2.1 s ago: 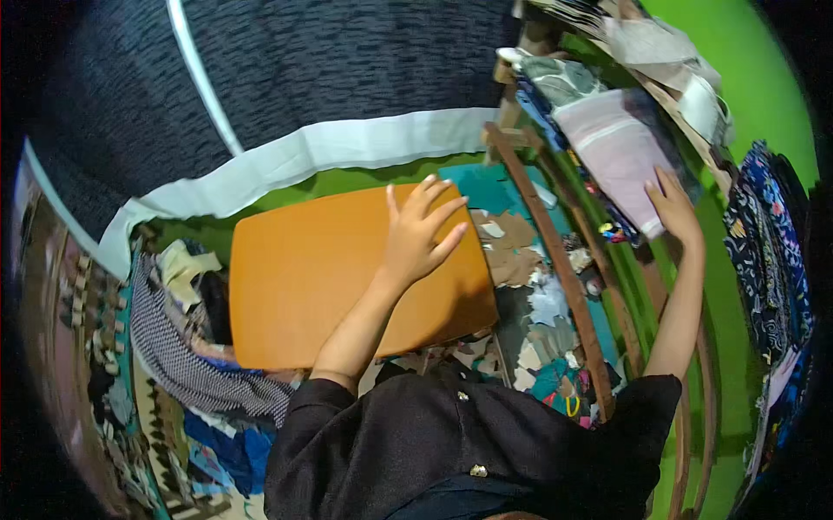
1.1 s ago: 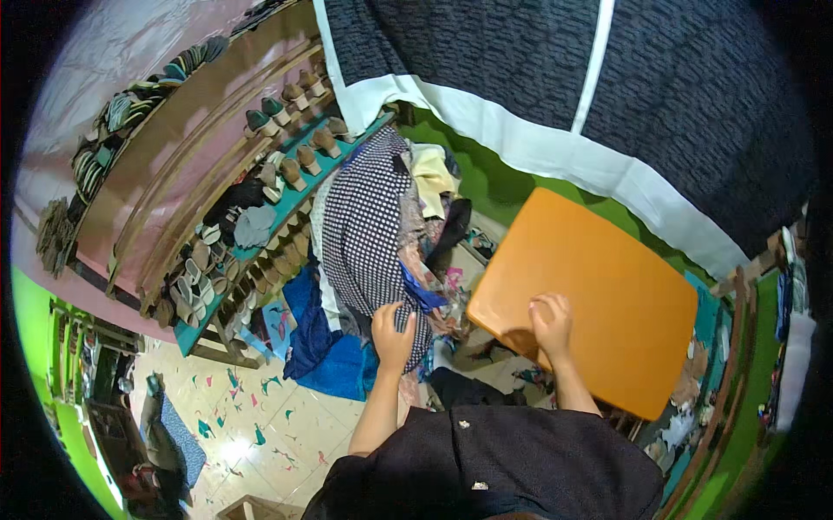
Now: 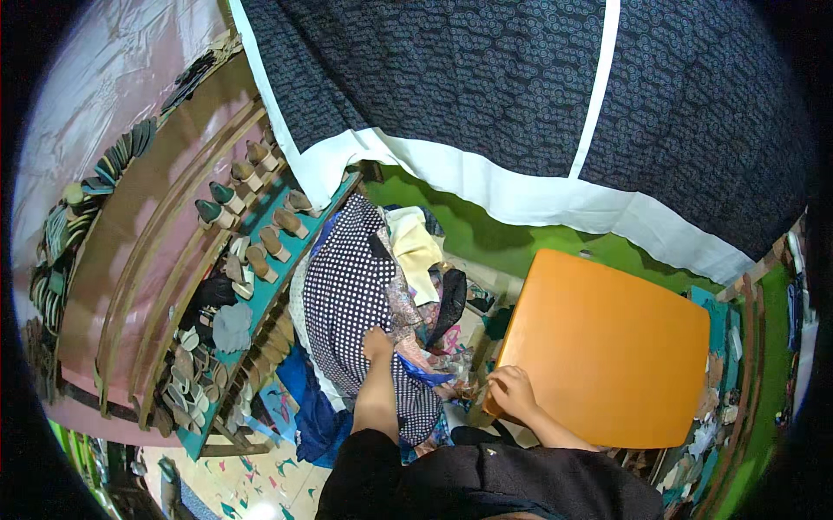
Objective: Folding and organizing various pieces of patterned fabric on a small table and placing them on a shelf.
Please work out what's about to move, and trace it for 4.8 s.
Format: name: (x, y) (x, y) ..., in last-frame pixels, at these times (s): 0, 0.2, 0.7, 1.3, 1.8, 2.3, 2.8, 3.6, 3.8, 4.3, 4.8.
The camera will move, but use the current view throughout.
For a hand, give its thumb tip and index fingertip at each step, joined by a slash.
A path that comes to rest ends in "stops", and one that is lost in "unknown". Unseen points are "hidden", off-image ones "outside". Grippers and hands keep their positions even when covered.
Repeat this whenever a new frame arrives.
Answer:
black and white polka dot fabric: (349, 296) (350, 292) (354, 316) (486, 399) (534, 464) (567, 458) (578, 450) (598, 433) (616, 437) (611, 458) (607, 479)
left hand: (389, 337)/(379, 335) (382, 337)/(377, 341) (329, 355)/(326, 354) (531, 474)/(530, 468) (525, 489)/(525, 466) (518, 478)/(529, 448) (532, 465)/(537, 453) (585, 510)/(583, 481) (593, 500)/(618, 487) (650, 480)/(654, 472) (656, 496)/(672, 490)
right hand: (493, 385)/(492, 380) (494, 392)/(493, 388) (490, 417)/(488, 412) (521, 440)/(516, 421) (578, 472)/(565, 471) (639, 499)/(632, 504) (655, 464)/(669, 444) (638, 482)/(638, 472) (653, 481)/(651, 471) (647, 513)/(659, 488) outside/(654, 518)

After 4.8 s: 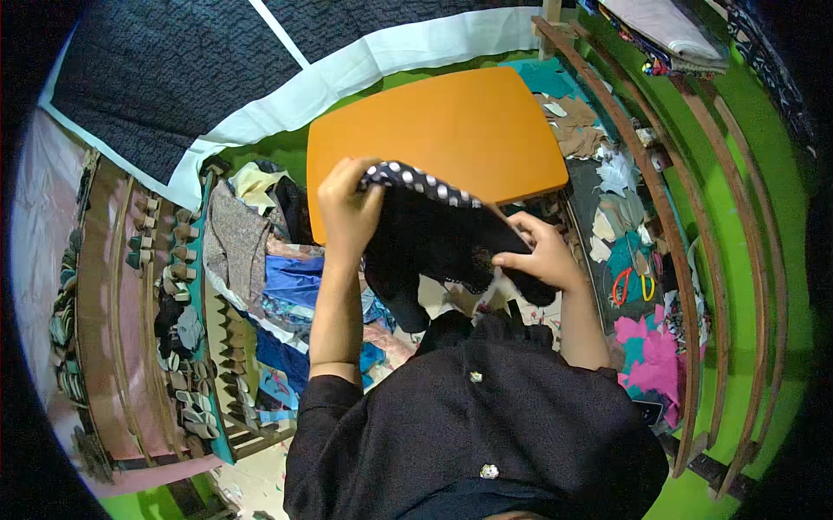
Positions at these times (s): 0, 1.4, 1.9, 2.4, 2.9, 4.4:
black and white polka dot fabric: (436, 237) (487, 219) (455, 219) (444, 243) (540, 241) (507, 217)
left hand: (374, 184)/(375, 165) (304, 203)/(312, 197) (383, 194)/(388, 186) (453, 227)/(440, 199) (439, 221)/(442, 217) (307, 205)/(308, 187)
right hand: (497, 257)/(509, 242) (684, 165)/(682, 153) (528, 208)/(529, 157) (462, 208)/(454, 194) (660, 192)/(681, 167) (751, 212)/(756, 193)

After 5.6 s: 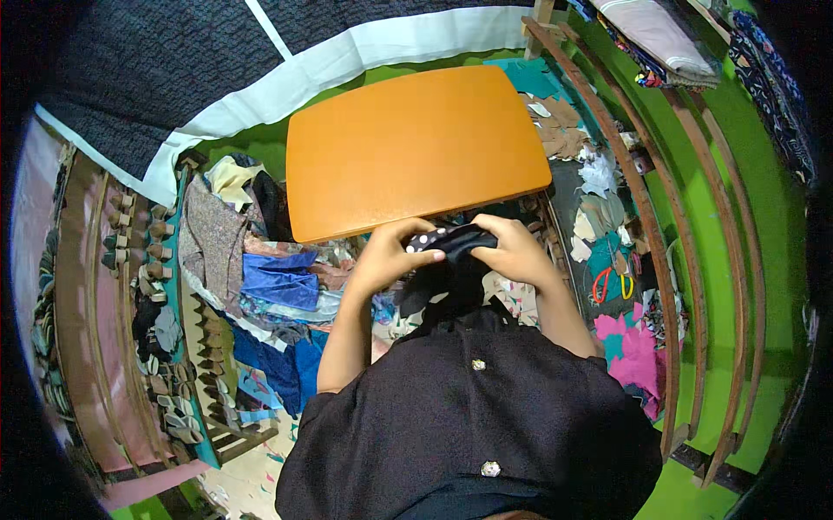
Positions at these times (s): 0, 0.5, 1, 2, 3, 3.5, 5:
black and white polka dot fabric: (449, 260) (456, 242) (474, 247) (448, 269) (417, 251) (390, 256) (379, 268)
left hand: (439, 256)/(432, 236) (394, 213)/(407, 215) (447, 233)/(455, 224) (444, 237)/(452, 232) (404, 225)/(423, 220) (344, 218)/(358, 191) (202, 278)/(199, 268)
right hand: (476, 252)/(471, 236) (519, 218)/(530, 194) (509, 247)/(497, 220) (442, 221)/(451, 218) (414, 196)/(430, 200) (420, 283)/(397, 238) (564, 231)/(561, 218)

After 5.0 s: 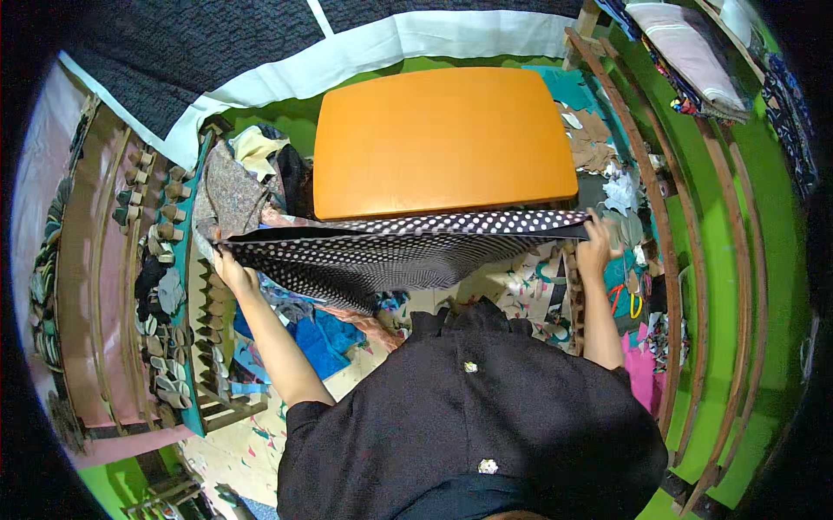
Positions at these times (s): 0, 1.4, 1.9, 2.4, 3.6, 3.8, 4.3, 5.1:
black and white polka dot fabric: (404, 253) (453, 230) (441, 173) (450, 145) (433, 38) (417, 29) (436, 135) (431, 130)
left hand: (218, 242)/(216, 231) (290, 242)/(289, 235) (260, 166)/(250, 162) (246, 132)/(247, 124) outside (271, 11)/(271, 7) (333, 194)/(337, 191) (323, 177)/(320, 175)
right hand: (585, 242)/(583, 228) (632, 188)/(635, 179) (649, 123)/(646, 118) (656, 96)/(650, 87) outside outside (545, 186)/(546, 181) (547, 178)/(552, 168)

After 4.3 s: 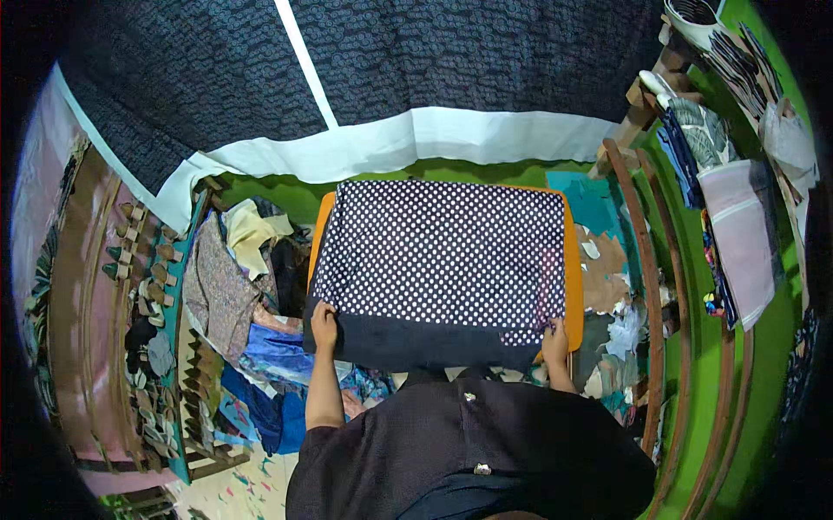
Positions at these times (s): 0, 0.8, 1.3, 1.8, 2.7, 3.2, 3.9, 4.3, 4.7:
black and white polka dot fabric: (442, 266) (437, 264) (445, 265) (431, 262) (436, 264) (428, 268) (433, 257) (440, 233) (433, 227)
left hand: (327, 315)/(332, 313) (317, 306)/(314, 304) (341, 189)/(336, 201) (299, 213)/(298, 225) (379, 293)/(395, 283) (314, 310)/(313, 315) (356, 285)/(351, 283) (365, 238)/(359, 238) (300, 178)/(310, 178)
right hand: (550, 329)/(552, 323) (553, 321)/(560, 307) (555, 326)/(563, 321) (553, 329)/(561, 321) (595, 285)/(595, 274) (577, 323)/(576, 314) (531, 281)/(547, 270) (532, 246)/(549, 234) (581, 202)/(580, 192)

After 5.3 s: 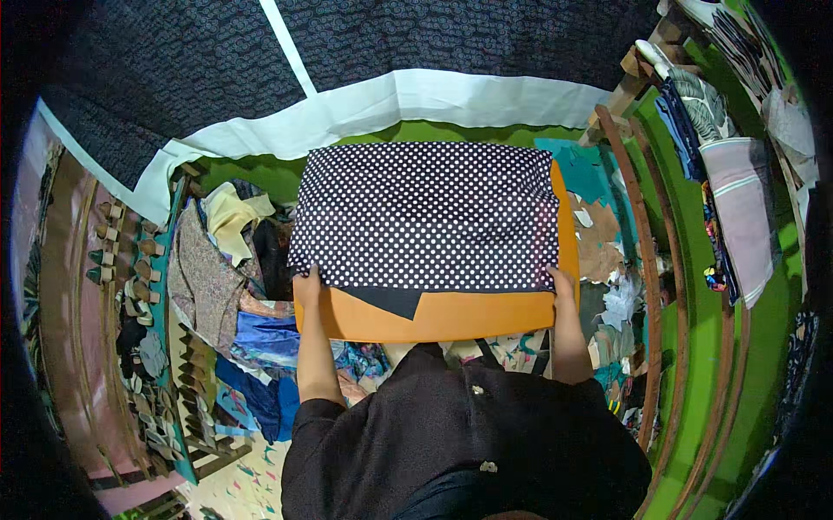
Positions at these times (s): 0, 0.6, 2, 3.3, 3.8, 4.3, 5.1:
black and white polka dot fabric: (427, 221) (437, 220) (440, 257) (445, 108) (446, 255) (440, 259) (441, 261)
left hand: (314, 265)/(306, 273) (341, 253)/(338, 256) (336, 215)/(338, 202) (240, 164)/(252, 140) (345, 340)/(343, 323) (320, 317)/(305, 314) (309, 310)/(312, 311)
right hand: (547, 270)/(549, 270) (535, 251)/(542, 243) (544, 229)/(547, 210) (622, 157)/(614, 134) (551, 335)/(552, 318) (567, 312)/(580, 304) (589, 297)/(589, 298)

